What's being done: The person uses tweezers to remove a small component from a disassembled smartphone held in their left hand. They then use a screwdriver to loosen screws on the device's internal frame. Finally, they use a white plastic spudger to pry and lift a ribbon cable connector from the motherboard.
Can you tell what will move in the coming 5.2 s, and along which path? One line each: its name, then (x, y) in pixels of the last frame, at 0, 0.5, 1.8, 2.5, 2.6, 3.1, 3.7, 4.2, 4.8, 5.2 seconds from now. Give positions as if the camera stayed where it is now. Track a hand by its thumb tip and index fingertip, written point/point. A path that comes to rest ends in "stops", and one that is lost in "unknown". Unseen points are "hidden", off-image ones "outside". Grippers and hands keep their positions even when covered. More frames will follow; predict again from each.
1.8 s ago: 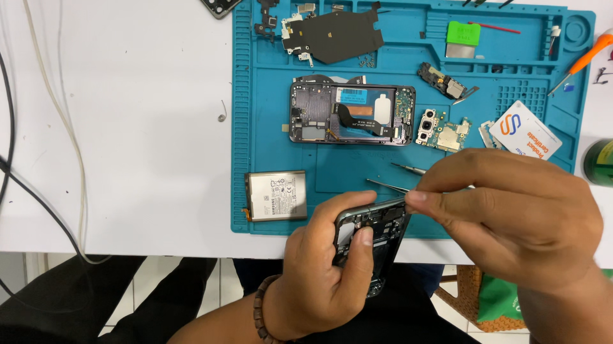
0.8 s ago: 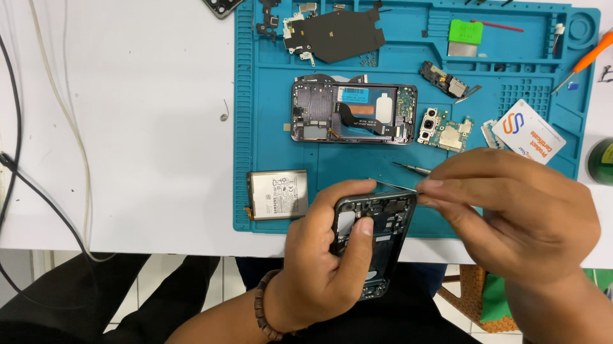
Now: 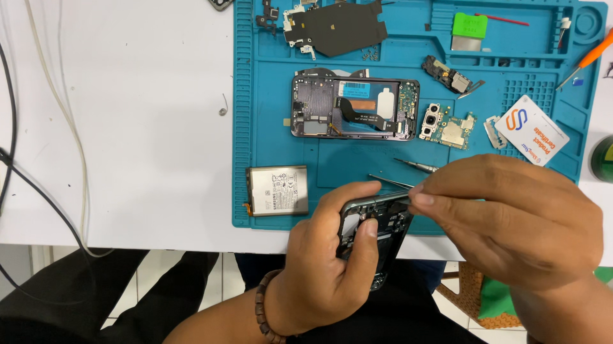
green-grey phone frame: (376, 239) (378, 240) (378, 241) (377, 238) (376, 237) (376, 236) (373, 239) (354, 230) (178, 132) (184, 128)
small earpiece speaker module: (397, 207) (396, 207) (396, 208) (396, 212) (393, 214) (394, 213) (391, 221) (443, 178) (443, 128) (436, 132)
white plastic prying pick: hidden hidden (404, 197) (414, 191) (454, 130) (463, 119) (472, 119) stops
left hand: (370, 225)/(375, 187) (371, 228)/(375, 188) (370, 224)/(369, 183) (372, 216)/(382, 207) (367, 218)/(378, 217) (370, 216)/(379, 212) (365, 220)/(376, 204) (340, 206)/(352, 187) (159, 79)/(149, 54) (167, 72)/(165, 51)
right hand: (425, 215)/(420, 199) (439, 179)/(412, 193) (420, 184)/(412, 191) (428, 185)/(425, 179) (462, 132)/(465, 123) (481, 111)/(482, 100) (413, 229)/(403, 218) (447, 178)/(452, 172) (446, 132)/(448, 125) (447, 132)/(443, 135)

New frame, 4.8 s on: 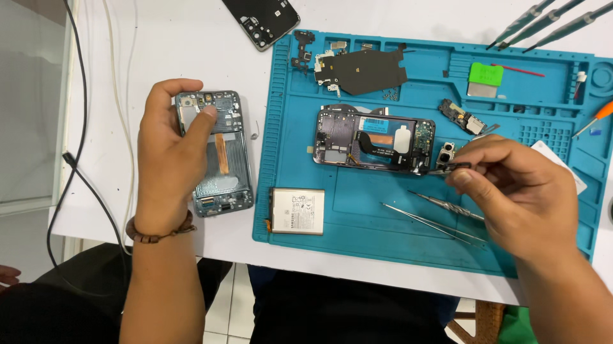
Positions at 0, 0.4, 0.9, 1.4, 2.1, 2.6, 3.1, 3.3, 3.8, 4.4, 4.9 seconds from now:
green-grey phone frame: (216, 153) (222, 149) (220, 146) (212, 136) (211, 142) stops
small earpiece speaker module: (454, 168) (447, 170) (447, 168) (448, 164) (460, 156) (415, 200) (408, 215) (410, 218) (409, 217) (431, 180) (450, 158)
left hand: (208, 110)/(202, 89) (214, 103)/(214, 86) (218, 100)/(195, 82) (238, 120)/(173, 74) (220, 125)/(194, 106) (387, 225)/(400, 222) (385, 211)/(384, 213) (384, 217)/(388, 212) (386, 221)/(391, 217) (332, 175)/(328, 109) (333, 174)/(341, 109)
right hand: (456, 172)/(458, 165) (457, 172)/(453, 174) (463, 166)/(455, 169) (461, 164)/(456, 164) (475, 158)/(473, 151) (430, 190)/(426, 203) (427, 219)/(424, 210) (430, 216)/(421, 210) (429, 210)/(420, 207) (442, 187)/(443, 168) (458, 165)/(459, 148)

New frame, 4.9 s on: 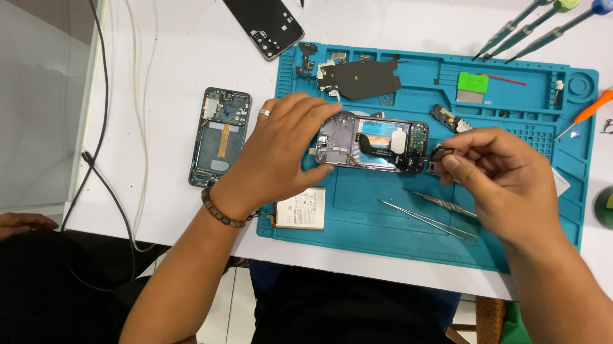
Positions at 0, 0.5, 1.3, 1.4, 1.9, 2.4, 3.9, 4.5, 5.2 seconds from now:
dark purple phone frame with ribbon cable: (372, 143) (380, 139) (350, 162) (354, 170) (372, 200) (378, 216) (376, 221) (377, 224) (382, 228)
small earpiece speaker module: (440, 154) (465, 127) (403, 199) (406, 203) (421, 208) (409, 184) (393, 180) (396, 183) (399, 187)
left hand: (333, 169)/(340, 109) (362, 171)/(366, 100) (306, 129)/(364, 104) (308, 132)/(374, 113) (391, 207)/(357, 150) (401, 228)/(360, 152) (376, 198)/(365, 164) (377, 199)/(368, 170) (378, 200)/(373, 174)
right hand: (447, 160)/(447, 145) (473, 129)/(470, 121) (412, 201)/(406, 194) (415, 203)/(410, 199) (434, 210)/(428, 207) (413, 196)/(419, 178) (400, 190)/(402, 173) (404, 191)/(420, 161) (404, 190)/(406, 175)

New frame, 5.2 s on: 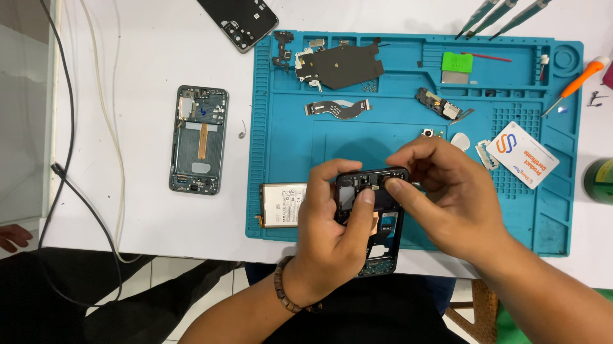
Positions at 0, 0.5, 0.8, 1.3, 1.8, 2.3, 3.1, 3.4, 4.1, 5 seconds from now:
dark purple phone frame with ribbon cable: (372, 223) (372, 224) (371, 226) (369, 228) (314, 215) (313, 200) (348, 216) (349, 219) (353, 216) (380, 216)
small earpiece speaker module: (387, 178) (386, 180) (385, 182) (384, 186) (310, 171) (301, 156) (355, 173) (356, 176) (345, 176) (351, 187)
metal tweezers: hidden hidden hidden hidden (416, 205) (414, 199) (487, 188) (477, 180) (486, 190) (486, 190)
silver precision screwdriver: (432, 188) (432, 188) (432, 188) (432, 188) (432, 188) (432, 188) (432, 188) (432, 188) (411, 181) hidden
left hand: (366, 194)/(359, 167) (366, 197)/(359, 173) (369, 198)/(360, 176) (364, 201)/(358, 176) (294, 190)/(280, 165) (288, 172)/(274, 149) (339, 188)/(328, 160) (342, 191)/(330, 160) (336, 195)/(326, 162) (334, 211)/(331, 178)
right hand: (392, 181)/(393, 165) (390, 182)/(391, 174) (389, 182)/(385, 175) (395, 194)/(392, 165) (447, 182)/(464, 145) (422, 210)/(432, 204) (492, 201)/(500, 190) (460, 206)/(461, 182) (420, 184)/(422, 176) (387, 248)/(411, 188)

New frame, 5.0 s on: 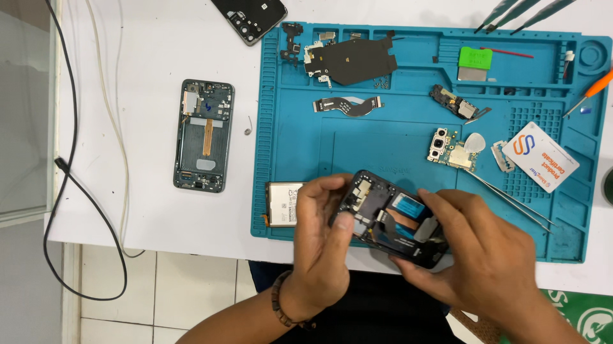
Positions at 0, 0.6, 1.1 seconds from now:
dark purple phone frame with ribbon cable: (391, 221) (426, 244) (428, 239)
small earpiece speaker module: (361, 189) (379, 223) (384, 220)
left hand: (344, 217)/(341, 181) (376, 190)/(378, 189) (381, 177)/(377, 198)
right hand: (396, 252)/(424, 191) (445, 278)/(441, 210) (446, 274)/(441, 204)

